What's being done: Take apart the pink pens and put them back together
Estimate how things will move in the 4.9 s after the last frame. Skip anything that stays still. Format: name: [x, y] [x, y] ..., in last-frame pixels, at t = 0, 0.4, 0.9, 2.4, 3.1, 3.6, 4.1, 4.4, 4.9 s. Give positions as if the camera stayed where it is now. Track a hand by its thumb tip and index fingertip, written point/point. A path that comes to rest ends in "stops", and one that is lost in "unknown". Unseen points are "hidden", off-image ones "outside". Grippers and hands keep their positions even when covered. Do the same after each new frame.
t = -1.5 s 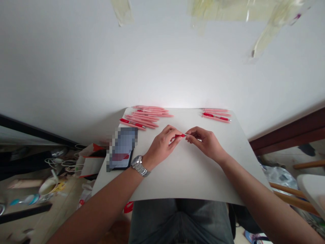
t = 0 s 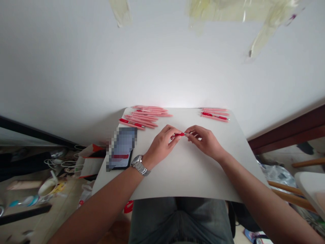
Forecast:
red and clear click pen: [174, 135] [175, 136] [175, 135] [176, 131] [179, 134] [180, 133] stops
right hand: [187, 135]/[186, 135] [188, 135]/[187, 136] [188, 135]/[186, 134] [191, 131]/[190, 127] [188, 134]/[188, 131] [189, 132]/[190, 131] [190, 132]/[190, 130] [190, 132]/[191, 130] [193, 128]/[193, 127]

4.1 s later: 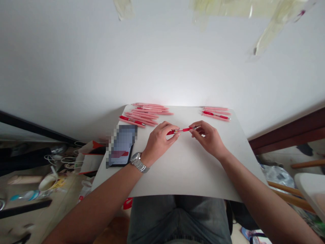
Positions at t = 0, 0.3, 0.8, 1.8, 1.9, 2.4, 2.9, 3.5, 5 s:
right hand: [190, 131]/[191, 129] [191, 130]/[192, 128] [194, 127]/[194, 125] [191, 131]/[192, 126] [190, 132]/[191, 127] [185, 136]/[188, 130] [185, 135]/[188, 133] [187, 134]/[189, 133] [197, 133]/[190, 126]

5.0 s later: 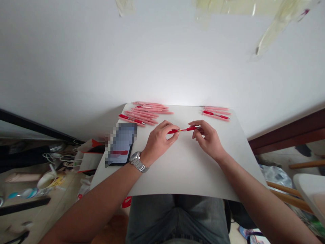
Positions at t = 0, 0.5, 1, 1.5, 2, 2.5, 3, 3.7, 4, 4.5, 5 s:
red and clear click pen: [183, 130] [183, 130] [184, 131] [185, 130] [186, 129] [186, 129] [184, 130] [185, 141] [189, 137] [192, 131] [189, 135]
left hand: [178, 133]/[180, 130] [178, 133]/[180, 131] [178, 133]/[181, 131] [176, 132]/[179, 130] [177, 131]/[178, 128] [176, 132]/[178, 129] [176, 129]/[176, 121] [178, 130]/[175, 120] [182, 134]/[181, 131] [186, 140]/[183, 138] [184, 138]/[184, 126]
right hand: [196, 132]/[190, 126] [192, 132]/[189, 126] [188, 133]/[189, 131] [189, 132]/[191, 131] [189, 131]/[192, 130] [189, 131]/[191, 129] [188, 134]/[188, 129] [184, 140]/[184, 121] [188, 133]/[189, 118] [192, 127]/[195, 115] [188, 131]/[190, 116]

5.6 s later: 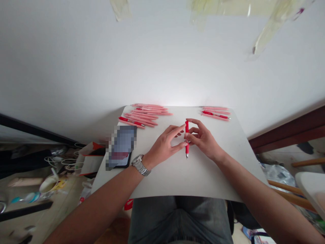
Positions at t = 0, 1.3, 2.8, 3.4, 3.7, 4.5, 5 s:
red and clear click pen: [187, 139] [187, 138] [213, 118] stops
left hand: [186, 144]/[188, 125] [186, 144]/[188, 125] [181, 138]/[184, 131] [181, 138]/[184, 132] [181, 138]/[184, 132] [176, 136]/[176, 137] [176, 139]/[176, 138]
right hand: [186, 135]/[186, 120] [186, 134]/[187, 120] [213, 120]/[211, 119] [214, 119]/[210, 117] [214, 119]/[210, 117] [188, 132]/[187, 133] [188, 133]/[188, 134]

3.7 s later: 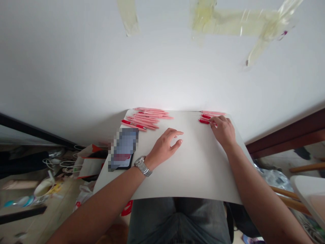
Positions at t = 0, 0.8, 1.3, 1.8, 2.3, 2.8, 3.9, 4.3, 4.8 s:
pink pen: hidden hidden hidden hidden hidden hidden hidden [159, 127] [180, 131]
left hand: [181, 141]/[184, 135] [177, 139]/[176, 140] [177, 142]/[176, 141] [155, 135]/[158, 133] [142, 130]/[144, 131] [145, 129]/[145, 131] [149, 129]/[153, 130] [160, 129]/[163, 131] [178, 127]/[175, 125]
right hand: [213, 123]/[209, 121] [188, 136]/[187, 136] [188, 136]/[188, 137] [188, 136]/[188, 137] [188, 136]/[188, 137] [188, 136]/[188, 137] [188, 137]/[188, 138] [188, 135]/[188, 137] [187, 139]/[182, 132]

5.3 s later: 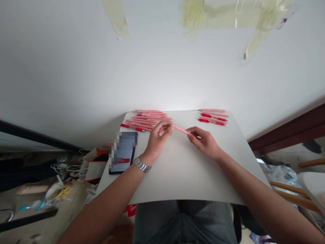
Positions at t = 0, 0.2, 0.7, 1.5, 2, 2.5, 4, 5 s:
pink pen: [183, 131] [184, 133] [185, 139] [187, 140] [186, 139] [184, 135] [184, 133] [183, 133]
left hand: [174, 128]/[174, 125] [175, 130]/[175, 127] [180, 135]/[183, 132] [176, 132]/[183, 128] [176, 131]/[181, 132] [172, 130]/[176, 128] [177, 134]/[176, 131] [177, 135]/[177, 132]
right hand: [189, 136]/[187, 135] [188, 136]/[187, 136] [186, 139]/[181, 147] [188, 137]/[186, 150] [184, 139]/[186, 148] [187, 137]/[184, 141] [189, 136]/[189, 135] [191, 132]/[189, 133]

